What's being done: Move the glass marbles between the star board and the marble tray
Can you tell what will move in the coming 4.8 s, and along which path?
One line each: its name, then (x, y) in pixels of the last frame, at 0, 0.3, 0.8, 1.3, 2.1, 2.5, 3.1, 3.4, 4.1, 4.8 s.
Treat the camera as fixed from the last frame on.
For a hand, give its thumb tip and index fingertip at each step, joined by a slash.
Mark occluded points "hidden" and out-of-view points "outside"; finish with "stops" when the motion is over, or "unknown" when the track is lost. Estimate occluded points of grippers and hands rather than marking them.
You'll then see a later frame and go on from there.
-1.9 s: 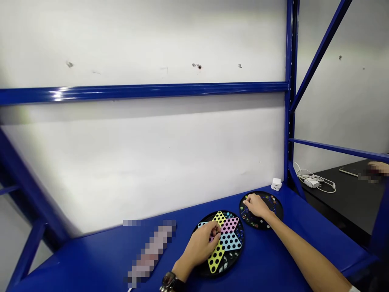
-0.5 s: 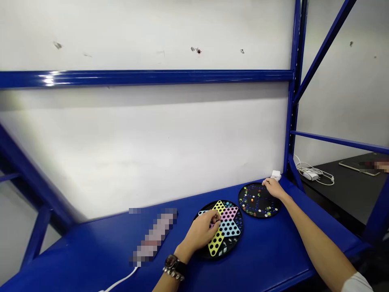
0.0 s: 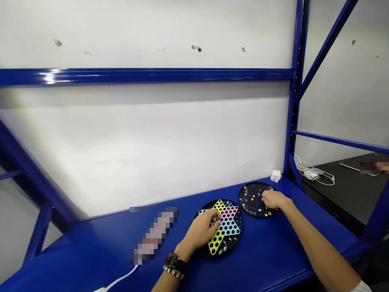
left hand: (218, 221)/(219, 221) (218, 221)/(220, 221) (218, 220)/(220, 221) (209, 208)/(210, 209) (214, 211)/(216, 214) (211, 208)/(212, 211) (213, 210)/(215, 211) (213, 211)/(215, 212) stops
right hand: (264, 199)/(266, 203) (261, 205)/(263, 209) (259, 207)/(264, 217) (206, 204)/(208, 207) (244, 185)/(245, 185) (238, 186)/(238, 187) (214, 202)/(213, 207) (213, 203)/(215, 208) (269, 191)/(271, 188) (268, 180)/(270, 182)

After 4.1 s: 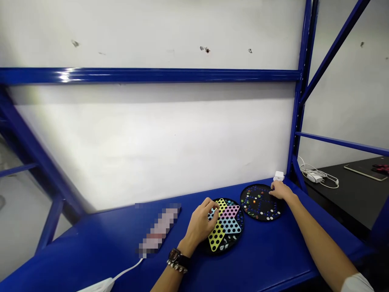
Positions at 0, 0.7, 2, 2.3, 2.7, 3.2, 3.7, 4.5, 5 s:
left hand: (217, 209)/(218, 211) (217, 210)/(219, 212) (218, 210)/(219, 212) (218, 210)/(219, 213) (218, 210)/(220, 213) (218, 211)/(220, 214) (218, 212)/(220, 215) (213, 206)/(214, 209) (208, 206)/(214, 209)
right hand: (271, 192)/(273, 189) (270, 181)/(272, 183) (258, 192)/(260, 195) (254, 189)/(256, 193) (258, 192)/(257, 190) (247, 194)/(246, 190) (247, 193)/(250, 190) (254, 178)/(253, 184) (246, 180)/(246, 190)

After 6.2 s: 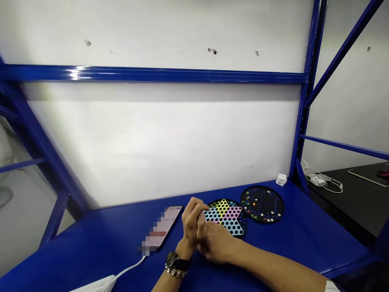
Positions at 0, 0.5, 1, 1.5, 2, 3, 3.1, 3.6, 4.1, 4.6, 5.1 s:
left hand: (201, 212)/(208, 214) (212, 207)/(215, 214) (249, 213)/(250, 209) (226, 212)/(226, 216) (202, 229)/(204, 233) (205, 209)/(205, 211) stops
right hand: (197, 246)/(195, 236) (219, 224)/(223, 226) (265, 221)/(265, 223) (257, 216)/(259, 219) (199, 253)/(204, 249) (232, 228)/(231, 226) (229, 247)/(229, 245) (226, 233)/(238, 229) (244, 206)/(245, 196) (246, 203)/(245, 204) (251, 187)/(256, 198)

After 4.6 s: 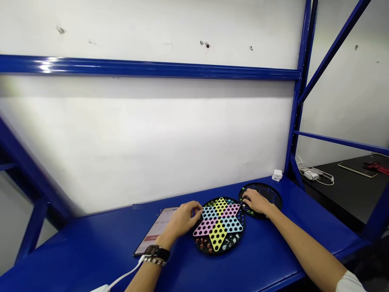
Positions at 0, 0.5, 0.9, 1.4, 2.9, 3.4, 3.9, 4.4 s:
left hand: (201, 210)/(202, 213) (201, 210)/(202, 212) (201, 209)/(202, 211) (201, 208)/(202, 210) (200, 208)/(202, 211) (199, 208)/(201, 210) (194, 204)/(196, 206) (192, 203)/(192, 204)
right hand: (243, 200)/(242, 201) (248, 184)/(253, 194) (238, 204)/(245, 208) (239, 203)/(244, 211) (239, 197)/(239, 197) (240, 195)/(240, 196) (203, 207)/(206, 206) (194, 219)/(193, 218)

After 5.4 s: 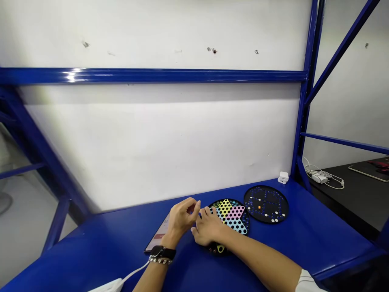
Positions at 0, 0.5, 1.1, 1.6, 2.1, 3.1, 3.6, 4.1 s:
round black tray lid with printed back: (266, 204) (266, 204) (266, 204) (266, 204) (266, 204) (266, 204) (267, 202) (248, 178)
left hand: (199, 202)/(194, 213) (204, 203)/(197, 214) (204, 203)/(198, 215) (231, 214)/(233, 210) (226, 215)/(228, 217) (205, 214)/(207, 216) (206, 212)/(206, 214) (208, 209)/(207, 208)
right hand: (190, 231)/(196, 216) (250, 197)/(252, 196) (261, 205)/(258, 207) (228, 212)/(234, 209) (230, 217)/(232, 209) (255, 212)/(260, 208) (260, 221)/(262, 217) (272, 172)/(269, 173)

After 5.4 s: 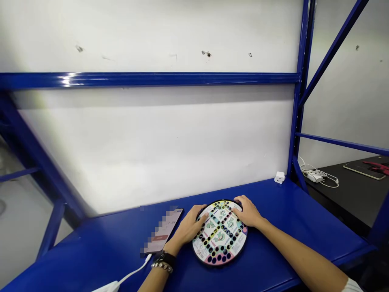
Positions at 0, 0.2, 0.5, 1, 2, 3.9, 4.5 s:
round star checkers board: (220, 231) (220, 231) (222, 229) (236, 233) (238, 231) stops
round black tray lid with printed back: (220, 232) (220, 226) (222, 226) (236, 229) (237, 230) (183, 199) (196, 208)
left hand: (207, 213)/(208, 206) (207, 216)/(205, 205) (213, 219)/(211, 205) (227, 229)/(222, 207) (216, 216)/(215, 217) (176, 196)/(173, 196) (206, 220)/(208, 221)
right hand: (233, 209)/(233, 202) (234, 205)/(234, 202) (228, 216)/(227, 204) (232, 215)/(233, 203) (238, 206)/(245, 204) (247, 207)/(247, 208) (255, 204)/(254, 205)

